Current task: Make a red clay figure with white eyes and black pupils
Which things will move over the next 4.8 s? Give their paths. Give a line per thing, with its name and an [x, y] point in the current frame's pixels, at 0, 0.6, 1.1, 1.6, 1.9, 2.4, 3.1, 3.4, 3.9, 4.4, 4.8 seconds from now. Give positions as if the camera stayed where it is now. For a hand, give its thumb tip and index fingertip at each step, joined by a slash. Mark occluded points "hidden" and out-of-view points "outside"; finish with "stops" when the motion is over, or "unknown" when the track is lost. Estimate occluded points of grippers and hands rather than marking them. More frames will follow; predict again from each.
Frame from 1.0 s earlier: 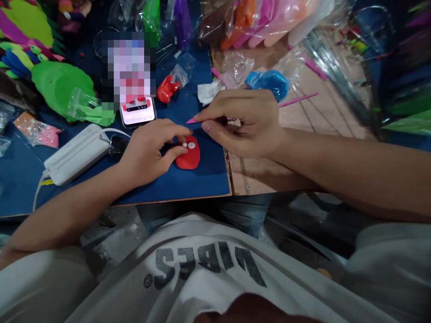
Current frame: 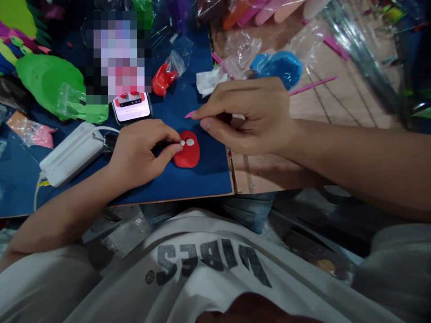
small plastic bag of black clay: [110, 144] [110, 144] [110, 144] [110, 144] [110, 144] [110, 144] [110, 144] [119, 144] [130, 144] [116, 135] [138, 126]
small plastic bag of white clay: [211, 82] [211, 82] [211, 82] [211, 82] [211, 82] [211, 82] [210, 88] [211, 82] [213, 85] [218, 97] [205, 85]
left hand: [179, 145]/[179, 144] [181, 163]/[185, 144] [184, 168]/[185, 143] [184, 168]/[188, 138] [186, 169]/[189, 143] [187, 170]/[193, 141] [177, 146]/[181, 140] [156, 130]/[165, 120] [123, 160]/[133, 137] [139, 140]/[136, 129] [196, 127]/[157, 129]
right hand: [202, 120]/[189, 125] [203, 122]/[191, 126] [204, 123]/[193, 129] [203, 119]/[193, 126] [204, 117]/[192, 123] [206, 110]/[197, 114] [206, 97]/[200, 84] [200, 94]/[195, 72] [200, 99]/[186, 77] [196, 110]/[189, 99] [203, 130]/[188, 127]

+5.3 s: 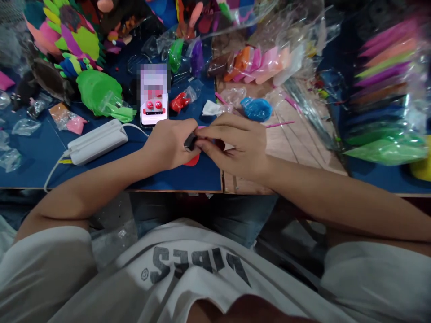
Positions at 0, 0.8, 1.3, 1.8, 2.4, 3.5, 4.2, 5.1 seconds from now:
small plastic bag of black clay: [191, 141] [189, 141] [178, 124] [174, 146] hidden [168, 158] stops
tiny black clay pupil: hidden hidden hidden hidden hidden hidden [200, 139] [193, 145]
left hand: [200, 143]/[190, 144] [193, 145]/[190, 142] [184, 134]/[188, 117] [181, 148]/[180, 138] [194, 139]/[198, 139] [187, 127]/[194, 129] [193, 130]/[198, 131] [187, 126]/[195, 127]
right hand: [199, 140]/[191, 140] [198, 139]/[188, 138] [230, 88]/[229, 96] [204, 124]/[210, 111] [193, 140]/[201, 128] [202, 125]/[198, 126] [194, 140]/[201, 136] [191, 148]/[191, 146]

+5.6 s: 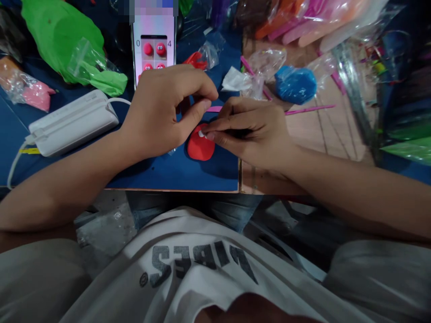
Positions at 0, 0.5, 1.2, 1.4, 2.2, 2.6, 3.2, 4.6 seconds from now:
left hand: [202, 106]/[214, 108] [204, 103]/[213, 104] [203, 105]/[210, 104] [210, 106]/[202, 109] [202, 129]/[216, 120] [216, 130]/[217, 107] [196, 135]/[205, 129] [192, 132]/[204, 140]
right hand: [205, 136]/[200, 140] [216, 131]/[204, 137] [223, 128]/[207, 134] [227, 114]/[216, 119] [226, 114]/[215, 120] [213, 127]/[201, 128] [210, 128]/[204, 133] [218, 119]/[212, 126]

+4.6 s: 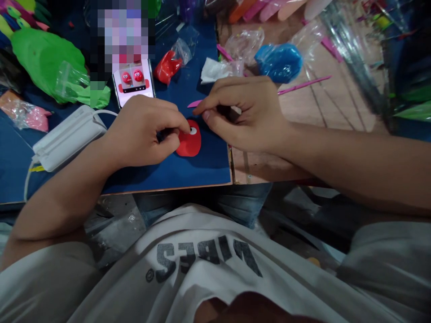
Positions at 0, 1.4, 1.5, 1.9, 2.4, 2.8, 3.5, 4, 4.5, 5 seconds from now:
small plastic bag of black clay: [162, 144] [162, 144] [162, 144] [162, 144] [162, 144] [162, 144] [173, 120] [175, 121] [176, 118] [175, 124]
left hand: [174, 133]/[189, 138] [175, 132]/[191, 135] [175, 134]/[192, 135] [175, 134]/[190, 137] [173, 137]/[189, 133] [158, 162]/[188, 129] [172, 132]/[176, 117] [179, 130]/[174, 121] [175, 126]/[172, 119] [174, 132]/[172, 128]
right hand: [196, 117]/[193, 124] [200, 115]/[193, 121] [205, 112]/[194, 122] [204, 112]/[192, 120] [196, 118]/[191, 119] [205, 109]/[192, 116] [197, 123]/[187, 127] [184, 132]/[184, 137] [179, 121]/[183, 125] [182, 123]/[173, 119]

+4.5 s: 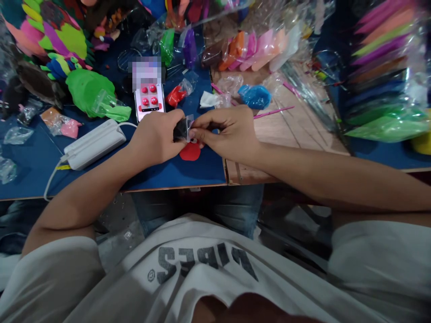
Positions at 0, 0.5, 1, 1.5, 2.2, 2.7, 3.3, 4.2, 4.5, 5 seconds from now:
small plastic bag of black clay: [183, 130] [183, 134] [176, 134] [166, 156] stops
left hand: [182, 136]/[180, 131] [181, 141]/[179, 138] [176, 144]/[168, 143] [182, 148]/[173, 136] [190, 130]/[190, 131] [194, 126]/[192, 129] [204, 128]/[195, 134] [179, 112]/[182, 120] [187, 135]/[187, 136] [181, 131]/[187, 134]
right hand: [186, 131]/[189, 135] [189, 133]/[182, 130] [200, 106]/[202, 114] [198, 114]/[197, 121] [196, 121]/[190, 132] [199, 134]/[191, 126] [196, 130]/[189, 130] [199, 134]/[196, 136] [199, 136]/[193, 138] [198, 138]/[191, 141]

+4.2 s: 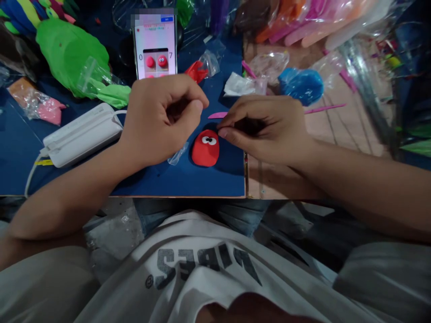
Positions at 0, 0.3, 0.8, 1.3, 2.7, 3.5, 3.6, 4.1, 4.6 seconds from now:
left hand: [200, 100]/[203, 114] [204, 132]/[203, 133] [197, 126]/[205, 132] [200, 125]/[205, 130] [191, 120]/[204, 123] [190, 123]/[204, 126] [189, 123]/[203, 126] [192, 114]/[204, 121] [193, 114]/[204, 119]
right hand: [218, 131]/[213, 133] [218, 134]/[210, 136] [216, 137]/[207, 141] [216, 136]/[205, 138] [217, 134]/[215, 138] [225, 132]/[217, 139] [224, 133]/[217, 140] [226, 132]/[214, 142] [225, 134]/[212, 142]

